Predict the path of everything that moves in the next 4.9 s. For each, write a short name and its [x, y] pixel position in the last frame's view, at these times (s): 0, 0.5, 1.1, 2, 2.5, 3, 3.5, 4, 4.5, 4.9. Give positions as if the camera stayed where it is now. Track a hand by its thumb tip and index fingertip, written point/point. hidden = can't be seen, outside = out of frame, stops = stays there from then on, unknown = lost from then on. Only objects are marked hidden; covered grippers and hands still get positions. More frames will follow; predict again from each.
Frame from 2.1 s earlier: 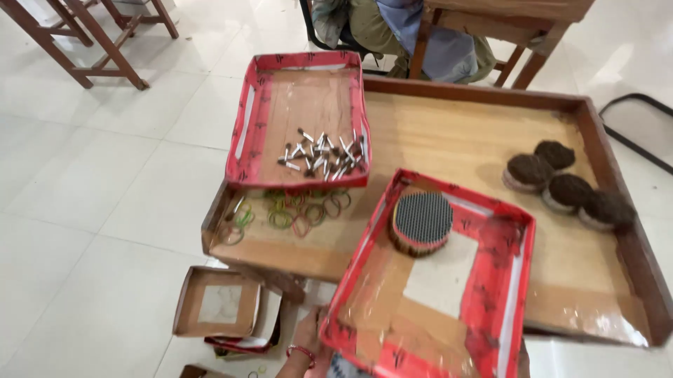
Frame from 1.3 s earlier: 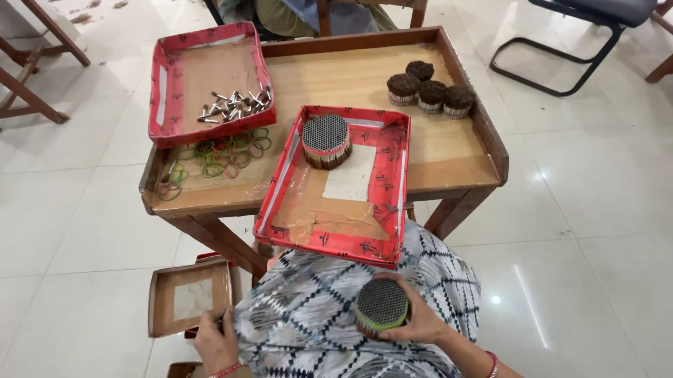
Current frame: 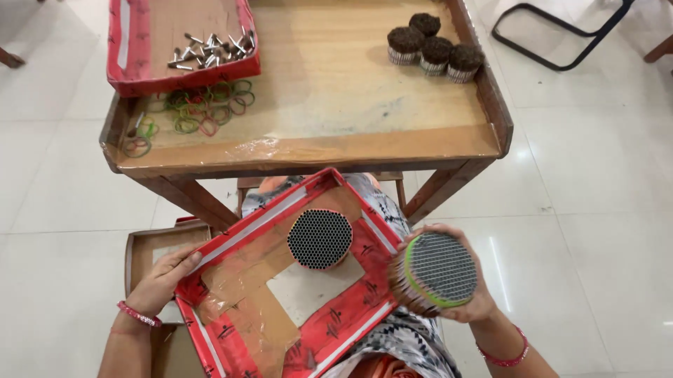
red cardboard tray with white patch: [292, 283] [319, 256] stops
red cardboard tray of loose brush heads: [184, 31] [184, 31] [184, 31] outside [136, 12] [152, 28] [149, 20] [134, 22] [153, 13] [153, 13]
brush head bundle with red band: [320, 239] [334, 237] [264, 204] [172, 92] hidden hidden hidden hidden hidden hidden
brush head bundle with green band: [433, 273] [363, 285] [344, 261] [350, 267] [350, 267] [350, 267] [350, 267] [350, 267] [370, 262] [346, 115]
left hand: [198, 254]/[214, 247] [301, 255]/[296, 210] [279, 231]/[248, 174] [115, 73]/[118, 68] [113, 97]/[117, 91] [125, 108]/[117, 102] [122, 108]/[113, 103] [150, 117]/[124, 88] [368, 284]/[369, 226] [352, 136]/[324, 90]
right hand: [442, 311]/[428, 228] [355, 314]/[354, 253] [325, 282]/[325, 209] [162, 117]/[187, 70] [184, 96]/[188, 80] [225, 126]/[224, 94] [209, 113]/[220, 86] [296, 182]/[291, 153] [375, 304]/[375, 231] [341, 142]/[354, 76]

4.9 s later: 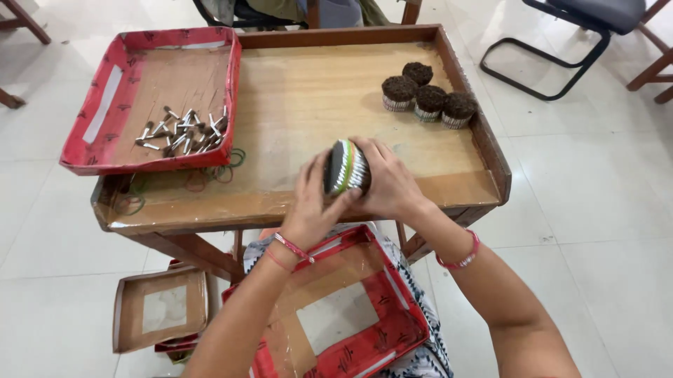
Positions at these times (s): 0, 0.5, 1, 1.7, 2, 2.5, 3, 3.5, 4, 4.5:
brush head bundle with green band: [348, 169] [329, 156] [342, 156] [351, 158] [343, 158] [343, 157] [364, 157] [374, 164] [376, 151] [342, 143]
left hand: [355, 196]/[326, 152] [321, 164]/[315, 155] [292, 168]/[282, 147] [340, 163]/[336, 157] [337, 158]/[333, 145] [334, 169]/[324, 145] [308, 153]/[301, 153] [302, 153]/[301, 155] [294, 170]/[295, 170] [337, 147]/[334, 133]
right hand: [344, 200]/[354, 138] [331, 180]/[332, 127] [347, 178]/[347, 126] [350, 181]/[357, 131] [341, 180]/[353, 134] [348, 181]/[355, 137] [363, 187]/[365, 128] [370, 188]/[376, 130] [372, 178]/[376, 123] [343, 163]/[348, 111]

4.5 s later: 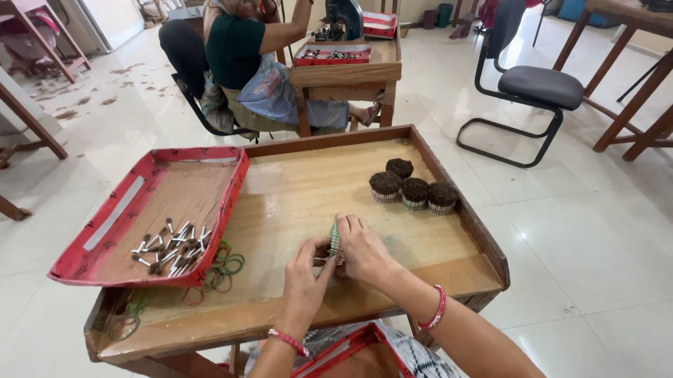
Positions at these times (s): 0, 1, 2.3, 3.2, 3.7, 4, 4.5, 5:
brush head bundle with green band: [338, 244] [371, 241] [353, 251] [357, 252] [354, 250] [353, 247] [350, 254] [350, 254]
left hand: [332, 254]/[328, 240] [282, 259]/[281, 251] [348, 257]/[340, 238] [318, 257]/[308, 239] [361, 294]/[356, 270] [354, 260]/[343, 245] [349, 256]/[342, 244] [349, 251]/[342, 241]
right hand: [339, 266]/[340, 215] [367, 271]/[374, 212] [353, 274]/[358, 228] [358, 275]/[355, 221] [354, 279]/[352, 225] [355, 273]/[349, 221] [354, 273]/[350, 226] [351, 271]/[350, 228]

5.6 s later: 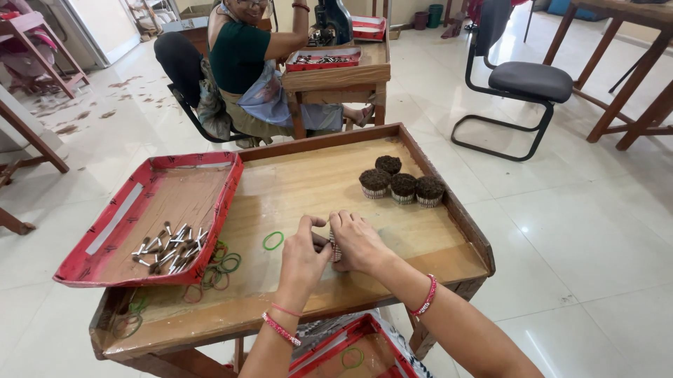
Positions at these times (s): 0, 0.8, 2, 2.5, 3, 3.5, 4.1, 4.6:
left hand: [331, 243]/[321, 223] [316, 272]/[316, 261] [311, 339]/[328, 326] [328, 255]/[320, 243] [331, 252]/[323, 237] [325, 253]/[319, 235] [309, 242]/[304, 236] [277, 239]/[267, 234]

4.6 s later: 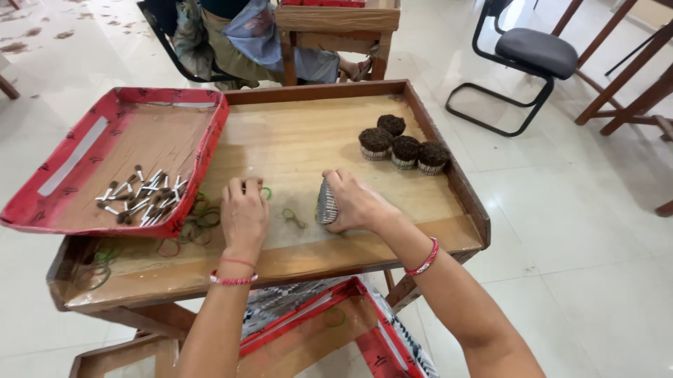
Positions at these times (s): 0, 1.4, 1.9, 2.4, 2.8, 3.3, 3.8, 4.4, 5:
brush head bundle with green band: [328, 203] [322, 204] [319, 197] [307, 200] [306, 198] [300, 201] stops
left hand: [270, 196]/[259, 189] [303, 222]/[297, 200] [296, 214]/[299, 197] [290, 203]/[289, 192] [302, 207]/[295, 200] [296, 213]/[283, 196] [289, 189]/[289, 200] [293, 178]/[283, 185] [280, 181]/[271, 185]
right hand: [326, 225]/[324, 172] [324, 226]/[323, 177] [320, 222]/[316, 167] [309, 225]/[307, 174] [311, 223]/[306, 178] [305, 217]/[302, 175] [302, 225]/[300, 178] [305, 224]/[301, 169] [306, 225]/[300, 164]

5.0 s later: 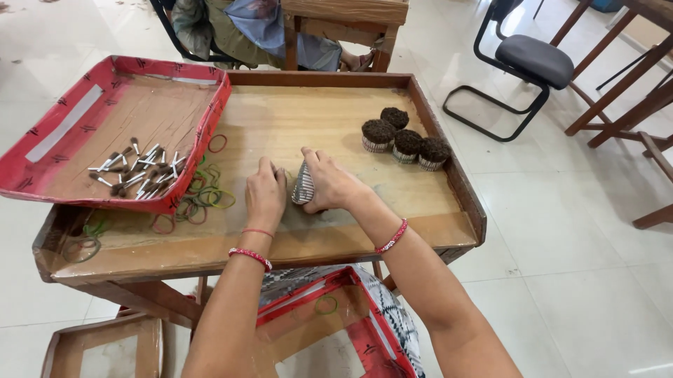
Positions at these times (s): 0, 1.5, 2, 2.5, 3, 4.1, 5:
left hand: [283, 164]/[274, 167] [234, 202]/[239, 195] [258, 174]/[263, 163] [277, 169]/[283, 156] [268, 178]/[278, 165] [296, 191]/[284, 165] [231, 278]/[255, 259]
right hand: [308, 209]/[306, 148] [295, 219]/[290, 149] [308, 160]/[320, 149] [309, 153]/[316, 146] [293, 181]/[312, 153] [308, 214]/[328, 180] [306, 223]/[299, 187]

